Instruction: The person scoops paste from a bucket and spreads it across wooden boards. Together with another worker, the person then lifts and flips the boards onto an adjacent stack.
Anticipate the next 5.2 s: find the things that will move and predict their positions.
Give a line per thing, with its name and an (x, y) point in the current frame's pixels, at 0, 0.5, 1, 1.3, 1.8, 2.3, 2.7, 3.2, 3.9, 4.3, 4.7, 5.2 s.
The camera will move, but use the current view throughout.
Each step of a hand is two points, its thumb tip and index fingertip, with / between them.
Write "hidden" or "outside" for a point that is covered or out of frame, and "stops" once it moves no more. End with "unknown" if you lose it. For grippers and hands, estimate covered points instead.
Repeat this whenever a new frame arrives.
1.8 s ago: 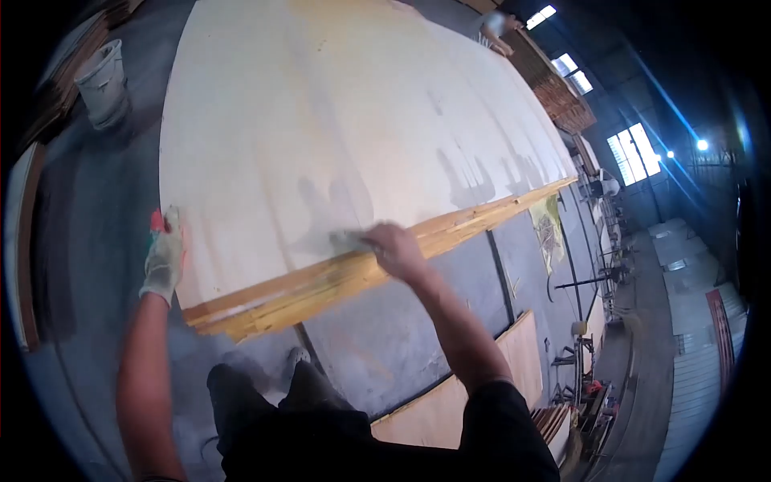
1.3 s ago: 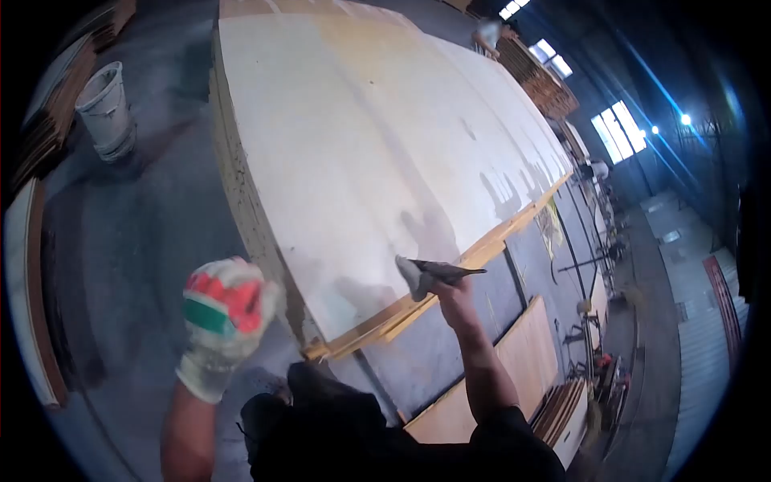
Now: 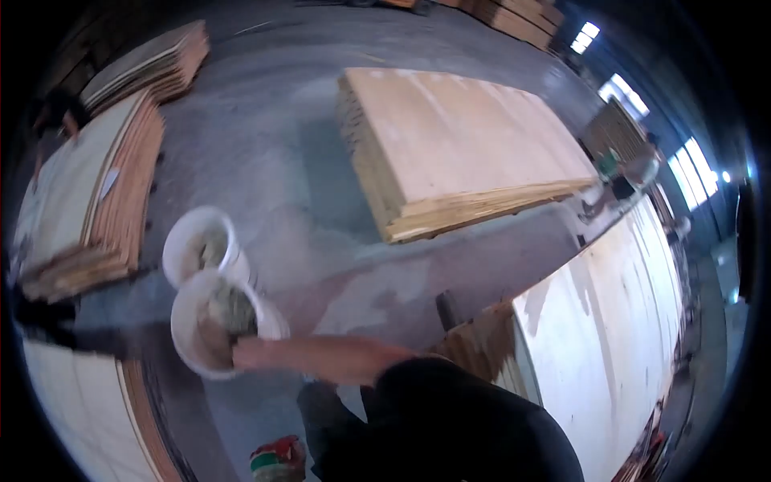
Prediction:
metal putty scraper: (219, 342) (426, 219) (442, 239) (392, 231) (463, 270) (495, 262) (436, 260) (456, 218) (368, 241) (223, 226) (206, 317) (211, 295)
large thin plywood board: (464, 133) (464, 133) (483, 120) (482, 128) (509, 126) (527, 122) (562, 161) (643, 144) (653, 244) (606, 280) (332, 368) (332, 368)
left hand: (293, 445)/(292, 437) (326, 191)/(325, 203) (383, 167)/(385, 181) (361, 145)/(364, 158) (398, 154)/(411, 169) (418, 77)/(421, 89) (553, 61)/(554, 68) (611, 136)/(625, 147) (538, 265)/(541, 274) (536, 271)/(539, 278) (257, 260)/(252, 272) (248, 250)/(248, 262)
right hand: (246, 358)/(249, 355) (422, 216)/(417, 221) (441, 231)/(434, 235) (394, 227)/(383, 233) (465, 261)/(453, 273) (497, 254)/(487, 266) (442, 259)/(429, 258) (465, 216)/(459, 212) (380, 235)/(376, 234) (222, 225)/(217, 220) (211, 313)/(209, 310) (212, 292)/(215, 293)

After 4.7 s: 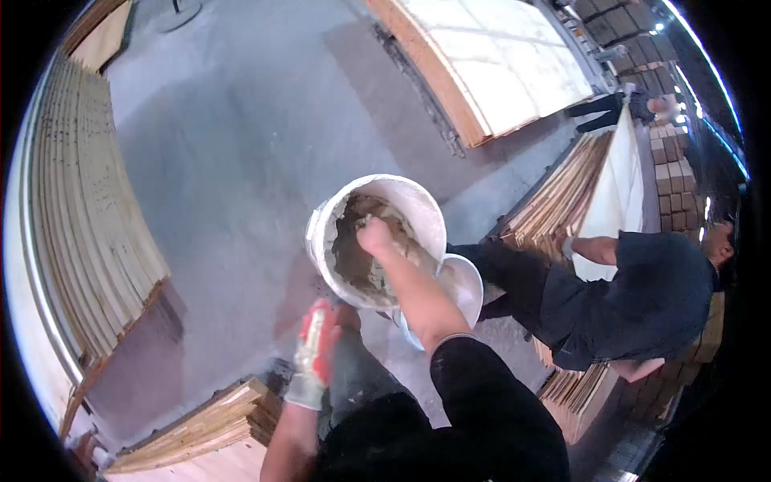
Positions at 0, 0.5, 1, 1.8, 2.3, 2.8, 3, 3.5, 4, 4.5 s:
metal putty scraper: (364, 224) (367, 251) (327, 481) outside outside outside outside outside outside outside
left hand: (308, 324)/(314, 305) (331, 328)/(328, 312) outside outside outside outside outside outside outside outside
right hand: (359, 231)/(365, 232) (367, 255)/(364, 256) outside/(316, 481) outside outside outside outside outside outside outside

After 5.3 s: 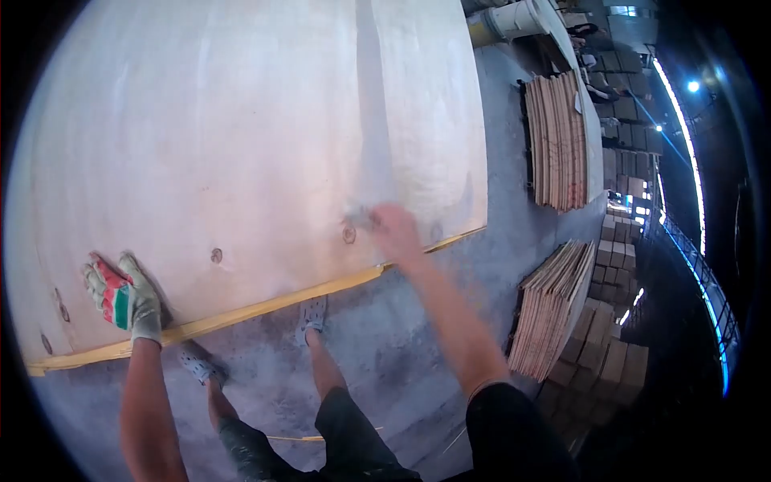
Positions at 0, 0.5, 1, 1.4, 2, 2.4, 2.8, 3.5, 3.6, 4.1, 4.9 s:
metal putty scraper: (360, 218) (259, 245) (177, 291) (28, 170) hidden (92, 314) (72, 362) hidden hidden hidden hidden
left hand: (123, 256)/(91, 253) (46, 303)/(34, 292) unknown
right hand: (373, 220)/(368, 205) (262, 247)/(264, 244) (180, 300)/(183, 291) unknown

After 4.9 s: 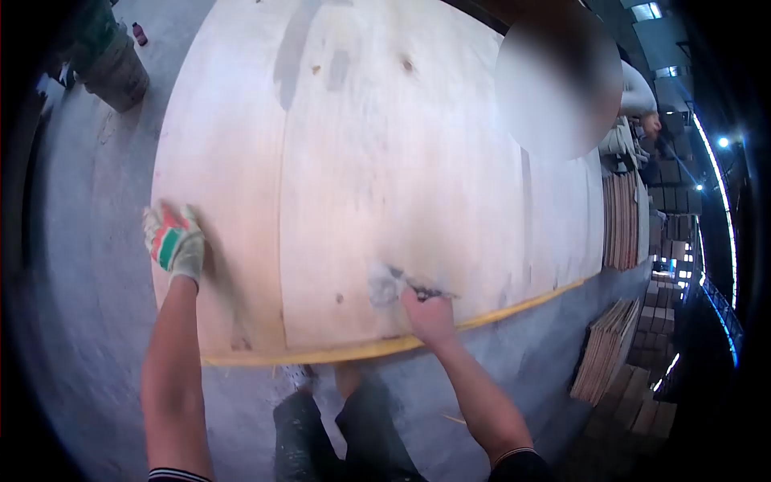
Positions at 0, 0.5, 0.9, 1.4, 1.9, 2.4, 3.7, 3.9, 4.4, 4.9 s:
metal putty scraper: (402, 284) (286, 106) (282, 312) (288, 362) (353, 311) (200, 327) hidden hidden hidden hidden
left hand: (195, 215)/(168, 202) (172, 194)/(144, 192) (179, 206)/(150, 203) (198, 325)/(173, 283) (198, 321)/(175, 277) (65, 344)/(64, 348) unknown
right hand: (400, 290)/(399, 285) (299, 102)/(297, 96) (290, 316)/(287, 302) (294, 363)/(289, 349) (361, 312)/(364, 307) (206, 338)/(208, 326) unknown

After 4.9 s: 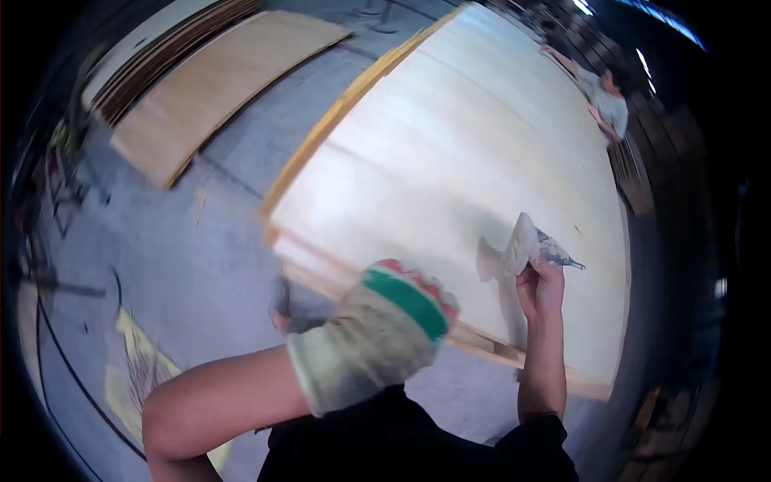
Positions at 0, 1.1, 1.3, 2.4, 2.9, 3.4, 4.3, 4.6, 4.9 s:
metal putty scraper: (536, 247) (509, 262) (443, 206) (617, 267) (559, 221) (512, 84) (512, 84) (487, 78) (503, 60)
left hand: (428, 343)/(435, 321) (460, 114)/(473, 112) (486, 80)/(500, 83) (522, 81)/(532, 79) (521, 82)/(530, 80) (519, 78)/(529, 77) (501, 54)/(509, 54) (501, 53)/(510, 53) (509, 45)/(514, 42)
right hand: (536, 257)/(533, 238) (508, 271)/(513, 274) (430, 210)/(447, 212) (618, 265)/(616, 268) (558, 225)/(562, 225) (507, 80)/(512, 88) (515, 82)/(514, 90) (487, 75)/(490, 82) (500, 58)/(501, 62)

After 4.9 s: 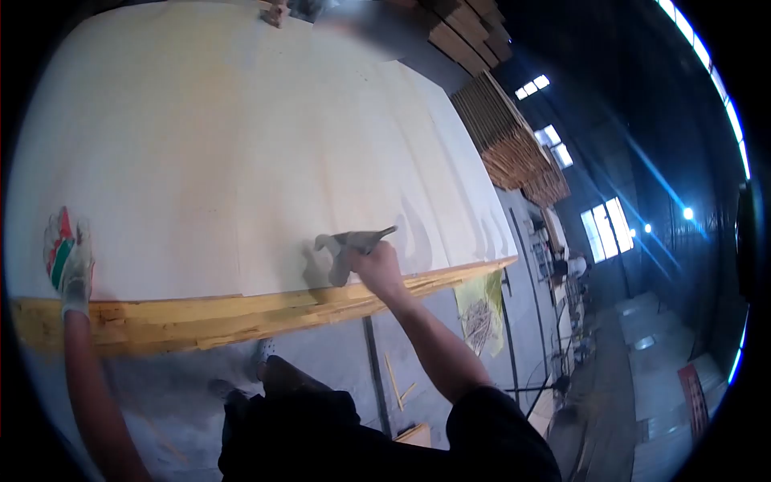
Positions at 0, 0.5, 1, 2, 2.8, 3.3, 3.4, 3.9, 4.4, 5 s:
metal putty scraper: (351, 245) (300, 224) (252, 73) (156, 185) (74, 229) hidden hidden hidden hidden hidden
left hand: (77, 225)/(58, 210) (49, 218)/(38, 198) (42, 220)/(30, 203) unknown
right hand: (343, 251)/(337, 246) (302, 225)/(294, 217) (256, 73)/(258, 72) (150, 191)/(149, 184) (72, 241)/(81, 240) unknown

